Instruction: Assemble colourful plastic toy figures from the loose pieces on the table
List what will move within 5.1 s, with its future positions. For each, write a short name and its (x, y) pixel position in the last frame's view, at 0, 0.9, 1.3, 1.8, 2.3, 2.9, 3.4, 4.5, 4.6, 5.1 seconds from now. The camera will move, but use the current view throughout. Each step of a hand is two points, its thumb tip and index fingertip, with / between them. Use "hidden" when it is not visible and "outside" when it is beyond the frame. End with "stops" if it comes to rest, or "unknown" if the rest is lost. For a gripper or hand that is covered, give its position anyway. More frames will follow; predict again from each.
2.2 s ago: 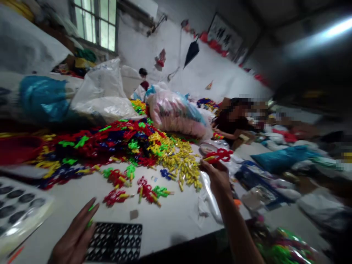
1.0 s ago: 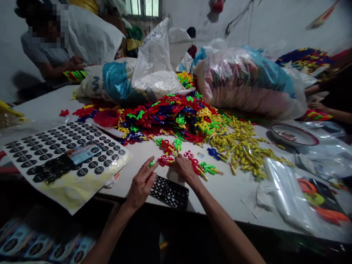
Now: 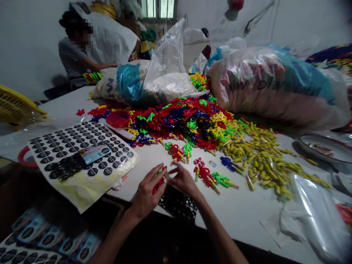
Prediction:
red toy figure: (159, 182) (161, 173) (161, 173) (161, 173) hidden hidden hidden hidden hidden hidden
red toy figure: (175, 152) (175, 178) (173, 187) (160, 192) (159, 186) hidden hidden hidden hidden hidden
red toy figure: (205, 175) (205, 175) (205, 175) (205, 175) (204, 173) (172, 179) (159, 185) hidden hidden hidden
red toy figure: (199, 166) (199, 166) (199, 166) (199, 166) (199, 166) (199, 166) (199, 166) (162, 172) (162, 171) hidden
green toy figure: (222, 180) (222, 180) (222, 180) (222, 180) (222, 180) (222, 180) (222, 180) (222, 180) (222, 180) (189, 176)
left hand: (163, 183)/(168, 168) (161, 176)/(165, 167) (159, 174)/(163, 166) (161, 174)/(162, 165) (163, 182)/(166, 169) (159, 182)/(168, 168) (164, 184)/(171, 175) (164, 183)/(170, 169) (163, 182)/(169, 169) (161, 180)/(168, 168)
right hand: (172, 175)/(170, 161) (171, 194)/(172, 189) (159, 195)/(161, 190) (170, 196)/(167, 189) (217, 185)/(217, 188) (162, 185)/(164, 185) (176, 179)/(177, 177) (167, 182)/(165, 174) (197, 177)/(193, 168) (185, 189)/(185, 175)

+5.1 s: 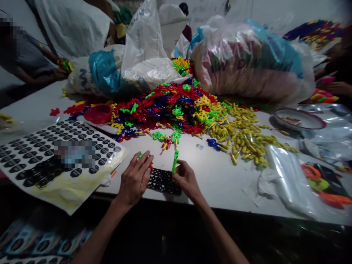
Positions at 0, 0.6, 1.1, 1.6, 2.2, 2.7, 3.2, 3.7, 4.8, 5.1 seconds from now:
green toy figure: (175, 161) (151, 185) (147, 179) hidden hidden hidden hidden hidden hidden hidden
green toy figure: (177, 136) (177, 136) (175, 138) (167, 161) (152, 173) (144, 171) (144, 171) (144, 171) hidden hidden
red toy figure: (167, 143) (167, 143) (167, 143) (167, 143) (167, 143) (179, 146) (160, 159) (145, 159) hidden hidden
green toy figure: (159, 136) (159, 136) (159, 136) (159, 136) (159, 136) (159, 136) (159, 136) (159, 136) (150, 163) (148, 164)
left hand: (148, 169)/(154, 156) (151, 170)/(154, 156) (151, 173)/(156, 159) (149, 173)/(156, 158) (154, 172)/(157, 161) (145, 169)/(148, 161) (145, 170)/(149, 163) (146, 169)/(150, 153) (145, 171)/(152, 156) (143, 171)/(149, 156)
right hand: (174, 174)/(174, 162) (154, 189)/(152, 170) (178, 146)/(179, 144) (156, 174)/(158, 173) (154, 176)/(153, 171) (180, 156)/(182, 157) (152, 168)/(154, 167) (151, 166)/(149, 162) (155, 172)/(151, 167) (140, 133)/(139, 128)

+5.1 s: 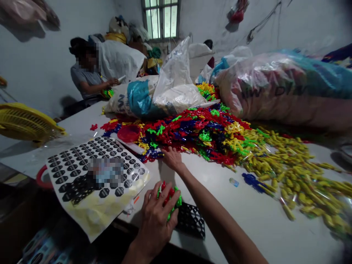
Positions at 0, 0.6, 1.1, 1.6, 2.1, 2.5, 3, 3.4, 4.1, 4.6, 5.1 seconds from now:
blue toy figure: hidden (228, 169) (226, 211) (209, 210) (195, 209) (189, 211) (197, 214) (197, 214) hidden hidden hidden
red toy figure: hidden (195, 172) (195, 172) (195, 172) (195, 172) (195, 172) (197, 177) (215, 207) (190, 224) (185, 224) hidden
red toy figure: hidden (210, 176) (210, 176) (210, 176) (210, 176) (210, 176) (210, 176) (210, 176) (210, 176) (210, 175) (197, 189)
left hand: (172, 207)/(180, 190) (178, 204)/(184, 190) (183, 206)/(190, 191) (181, 204)/(186, 189) (184, 205)/(187, 193) (189, 210)/(194, 195) (190, 205)/(196, 191) (188, 204)/(191, 193) (190, 206)/(193, 195) (189, 208)/(193, 196) (188, 209)/(193, 196)
right hand: (165, 156)/(164, 150) (225, 179)/(226, 186) (213, 224)/(216, 230) unknown

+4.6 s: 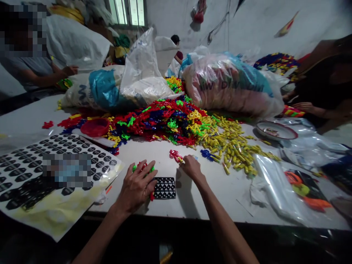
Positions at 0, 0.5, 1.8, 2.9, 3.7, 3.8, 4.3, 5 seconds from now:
red toy figure: (176, 156) (165, 168) hidden hidden hidden hidden hidden hidden
red toy figure: hidden hidden (176, 159) (172, 177) hidden hidden hidden hidden
left hand: (155, 183)/(159, 173) (155, 184)/(159, 173) (156, 183)/(159, 169) (157, 183)/(161, 169) (161, 178)/(166, 175) (159, 178)/(164, 174) (154, 178)/(160, 173) (155, 178)/(160, 173)
right hand: (184, 165)/(183, 164) (160, 177)/(161, 178) (172, 174)/(174, 172) (162, 182)/(163, 182) (179, 166)/(175, 162) (193, 152)/(190, 150) (175, 151)/(174, 149) (169, 144)/(168, 143)

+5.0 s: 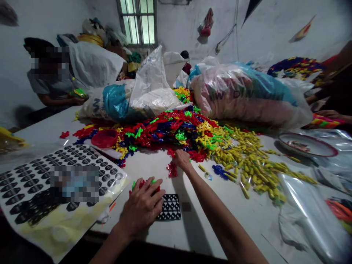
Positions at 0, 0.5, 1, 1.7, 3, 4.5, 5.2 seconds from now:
red toy figure: (172, 170) (172, 170) (172, 170) (172, 170) (172, 170) (172, 170) (191, 177)
red toy figure: (172, 153) (180, 183) (167, 203) hidden hidden hidden hidden
green toy figure: hidden (193, 178) (193, 178) (193, 178) (224, 245) (214, 225) (210, 210)
yellow plastic peg: (203, 169) (203, 169) (203, 169) (204, 170) (230, 244) (217, 224) (215, 205)
left hand: (161, 199)/(167, 194) (159, 202)/(164, 195) (159, 194)/(163, 189) (197, 209)/(211, 201) (232, 253)/(224, 248) (217, 216)/(209, 224) (184, 172)/(181, 164)
right hand: (176, 157)/(176, 156) (183, 204)/(185, 195) (158, 211)/(158, 207) (208, 173)/(206, 171) (230, 236)/(234, 247) (219, 215)/(220, 226) (234, 179)/(229, 177)

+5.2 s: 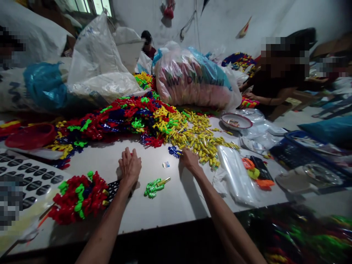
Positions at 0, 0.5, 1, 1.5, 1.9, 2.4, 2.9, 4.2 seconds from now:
red toy figure: (135, 163) (141, 166) (145, 176) (145, 184) (145, 188) (141, 188) (151, 191) (152, 194)
blue toy figure: (174, 151) (157, 174) stops
handful of yellow plastic pegs: hidden hidden hidden hidden (159, 151) (171, 156) (168, 183) (173, 184)
left hand: (138, 158)/(136, 152) (142, 161)/(139, 157) (144, 174)/(142, 169) (149, 180)/(145, 173) (145, 182)/(140, 182) (144, 183)/(141, 181) (153, 190)/(152, 185) (159, 191)/(157, 191)
right hand: (183, 157)/(181, 155) (167, 143)/(167, 140) (180, 156)/(180, 155) (170, 155)/(172, 155) (158, 153)/(166, 150) (169, 158)/(170, 163) (167, 193)/(168, 189) (165, 191)/(167, 187)

